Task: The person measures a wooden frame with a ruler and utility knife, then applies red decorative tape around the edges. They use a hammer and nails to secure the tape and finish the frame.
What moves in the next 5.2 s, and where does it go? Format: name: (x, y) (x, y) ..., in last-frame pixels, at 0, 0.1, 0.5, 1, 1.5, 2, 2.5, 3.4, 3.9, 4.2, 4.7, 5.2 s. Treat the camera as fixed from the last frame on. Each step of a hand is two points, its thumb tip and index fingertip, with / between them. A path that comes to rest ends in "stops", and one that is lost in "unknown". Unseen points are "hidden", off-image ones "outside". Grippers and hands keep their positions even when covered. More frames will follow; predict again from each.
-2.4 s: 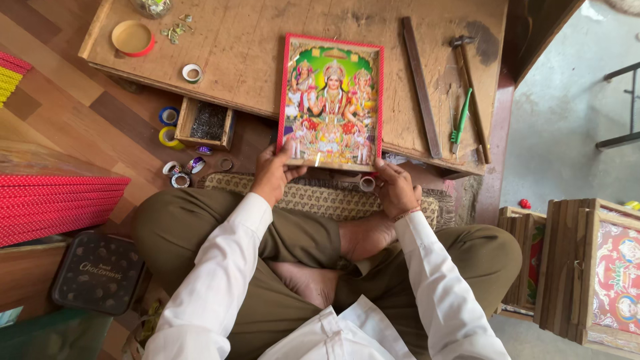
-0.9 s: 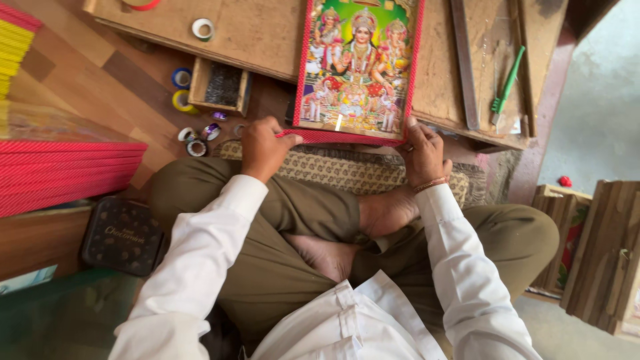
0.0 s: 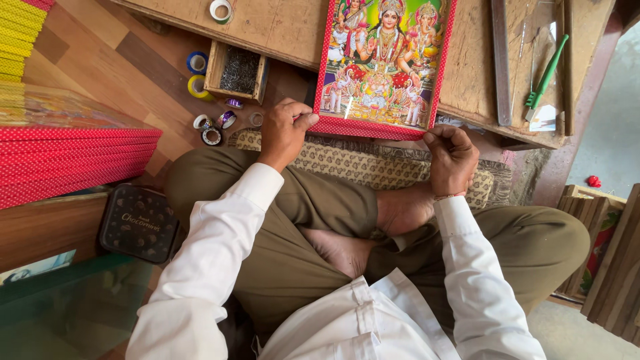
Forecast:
red-edged framed deity picture: (385, 58) (385, 58) (385, 59) (383, 57) (388, 48) (388, 48) (388, 48) (388, 48) (388, 48) (388, 48) (392, 47) (439, 68)
red decorative tape roll: hidden hidden hidden hidden hidden hidden hidden hidden (288, 30) (283, 26) (274, 19) (274, 19)
small metal blade: (560, 123) (560, 123) (560, 123) (560, 123) hidden hidden hidden (318, 141) (458, 130) (558, 122) hidden hidden
left hand: (317, 117)/(310, 113) (317, 116)/(310, 112) (317, 116)/(309, 113) (322, 119)/(317, 120) (323, 117)/(320, 120) (322, 116)/(321, 119) (324, 116)/(324, 117) (322, 114)/(326, 114) (300, 38)/outside (311, 35)/(292, 19) (344, 78)/(338, 81) (402, 110)/(407, 110)
right hand: (428, 135)/(433, 131) (426, 135)/(432, 132) (426, 134)/(430, 132) (435, 113)/(449, 114) (333, 119)/(341, 117) (520, 77)/(535, 79) (529, 58)/(523, 60) (330, 155)/(328, 135) (545, 77)/(550, 60) (360, 123)/(370, 106) (320, 131)/(344, 105) (399, 131)/(406, 120)

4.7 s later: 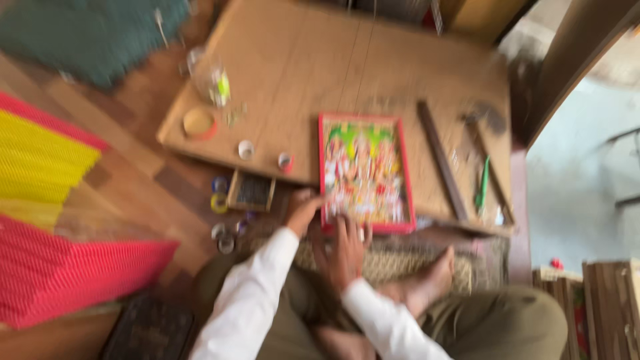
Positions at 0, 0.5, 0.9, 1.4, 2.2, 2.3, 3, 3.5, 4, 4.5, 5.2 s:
red-edged framed deity picture: (365, 172) (401, 185) (434, 171) (371, 230) (372, 248) (374, 252) (382, 264) (380, 252) (369, 251) (381, 244) (363, 244)
left hand: (332, 194)/(327, 197) (380, 216)/(383, 216) (396, 224)/(386, 209) (334, 227)/(315, 212) (322, 223)/(320, 226) (322, 223)/(320, 228) (333, 226)/(332, 234) (334, 220)/(327, 231) (323, 217)/(314, 209) (378, 236)/(386, 224) (311, 227)/(303, 218)
right hand: (316, 236)/(335, 215) (380, 233)/(384, 223) (458, 215)/(449, 211) (424, 231)/(425, 218) (452, 227)/(447, 229) (452, 228)/(448, 231) (437, 267)/(441, 254) (420, 248)/(420, 237) (416, 248)/(415, 231) (419, 243)/(420, 224) (412, 235)/(436, 209)

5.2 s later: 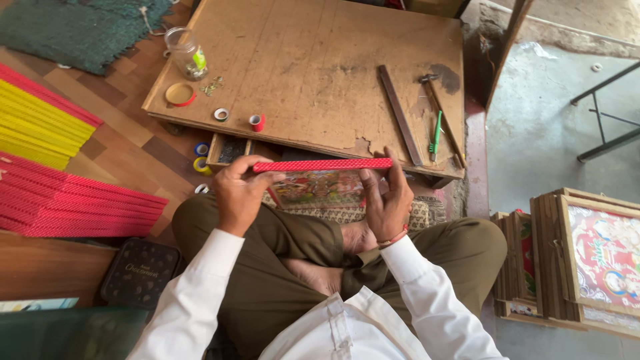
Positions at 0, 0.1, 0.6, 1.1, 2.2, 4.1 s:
red-edged framed deity picture: (322, 182) (325, 180) (335, 176) (351, 140) (335, 130) (335, 130)
left hand: (279, 173)/(271, 165) (281, 170)/(274, 161) (287, 159)/(283, 148) (285, 175)/(269, 167) (266, 139)/(256, 128) (412, 198)/(433, 232)
right hand: (364, 171)/(386, 149) (373, 162)/(397, 140) (398, 149)/(388, 148) (436, 114)/(419, 117) (346, 224)/(347, 216) unknown

